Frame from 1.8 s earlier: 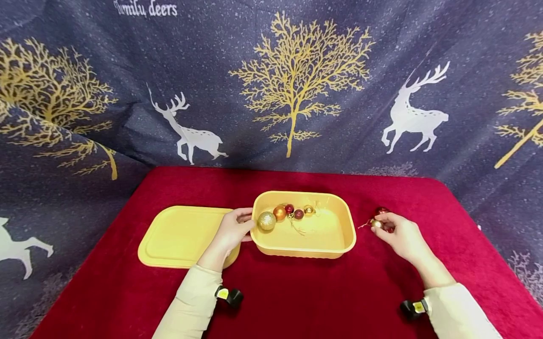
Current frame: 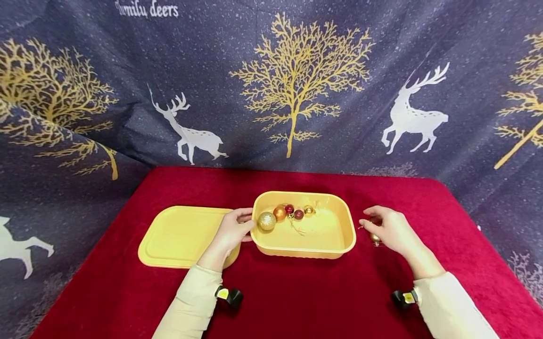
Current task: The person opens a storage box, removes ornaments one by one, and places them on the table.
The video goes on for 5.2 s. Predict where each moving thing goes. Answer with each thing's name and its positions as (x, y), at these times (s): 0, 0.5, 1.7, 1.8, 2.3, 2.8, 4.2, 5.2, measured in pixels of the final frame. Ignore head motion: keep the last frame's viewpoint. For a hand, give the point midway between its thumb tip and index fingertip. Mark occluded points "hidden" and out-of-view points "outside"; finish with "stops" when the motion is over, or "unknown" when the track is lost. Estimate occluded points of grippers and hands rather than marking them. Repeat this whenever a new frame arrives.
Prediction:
small shiny gold ball ornament: (309, 210) (309, 210) (309, 210) (309, 210) (309, 212) (313, 215) (322, 197) (344, 196)
right hand: (363, 219) (350, 213) (313, 213) (312, 213) (309, 213) (309, 218) (322, 200) (347, 199)

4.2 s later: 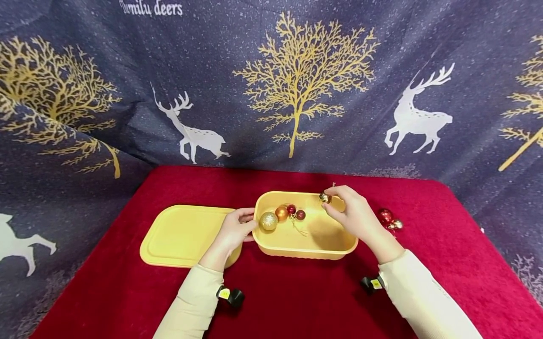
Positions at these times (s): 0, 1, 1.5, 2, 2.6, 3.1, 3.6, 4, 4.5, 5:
small shiny gold ball ornament: (325, 198) (347, 197) (357, 201) (367, 208) (375, 215) (379, 220) (379, 225) stops
right hand: (325, 200) (349, 200) (359, 204) (370, 211) (377, 217) (381, 222) (381, 228) (381, 226) (368, 219) (350, 213)

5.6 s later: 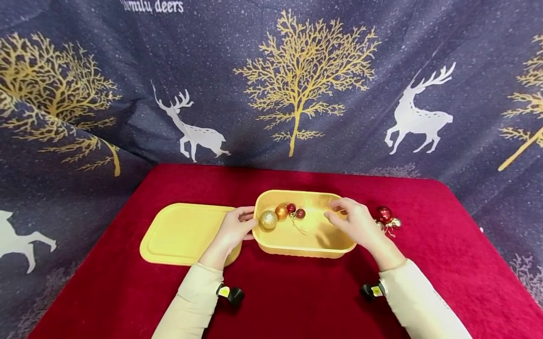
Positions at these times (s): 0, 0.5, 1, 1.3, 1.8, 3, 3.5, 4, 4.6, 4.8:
small matte dark red ball ornament: (300, 213) (300, 213) (300, 213) (301, 214) (299, 220) (318, 219) (329, 216) (342, 212) (361, 216) (367, 215)
right hand: (328, 211) (313, 215) (302, 218) (298, 219) (299, 224) (315, 220) (327, 218) (342, 214) (361, 217) (367, 218)

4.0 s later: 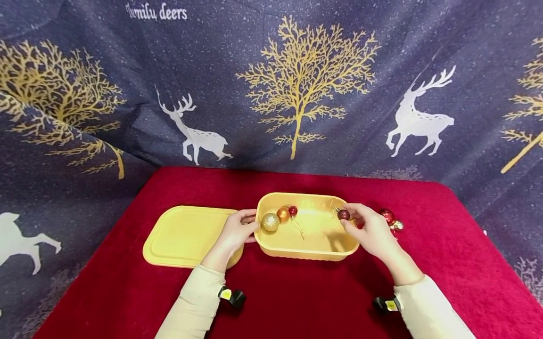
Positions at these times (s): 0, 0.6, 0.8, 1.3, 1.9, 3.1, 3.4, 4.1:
small matte dark red ball ornament: (344, 215) (362, 218) (369, 217) (382, 222) (391, 231) hidden hidden hidden
right hand: (344, 216) (363, 219) (369, 220) (384, 225) (393, 236) (384, 229) (376, 225) (355, 221)

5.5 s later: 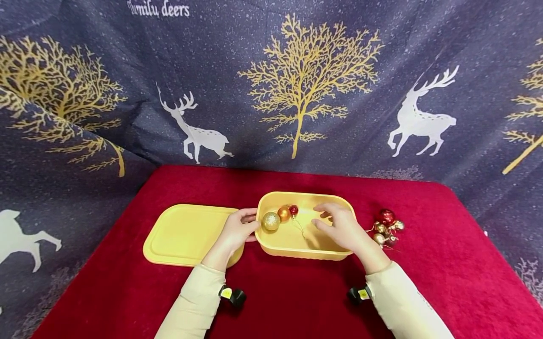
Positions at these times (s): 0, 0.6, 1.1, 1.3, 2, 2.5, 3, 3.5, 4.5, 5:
small shiny red ball ornament: (294, 210) (294, 210) (293, 212) (293, 212) (299, 218) (305, 220) (310, 219) (316, 218) (334, 218) (350, 217)
right hand: (314, 216) (299, 217) (294, 216) (293, 214) (297, 222) (301, 225) (309, 222) (316, 221) (334, 219) (350, 220)

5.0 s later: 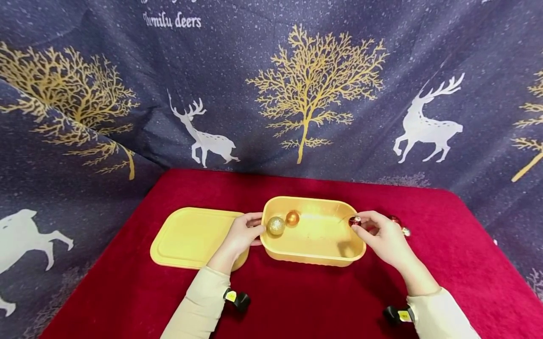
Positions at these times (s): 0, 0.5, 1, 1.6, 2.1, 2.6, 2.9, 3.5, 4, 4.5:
small shiny red ball ornament: (355, 221) (372, 223) (391, 228) (397, 235) (398, 236) (402, 241) (404, 245) (410, 252) stops
right hand: (355, 225) (370, 225) (389, 231) (396, 239) (396, 239) (380, 228) (367, 225) (345, 220) (324, 221) (308, 221)

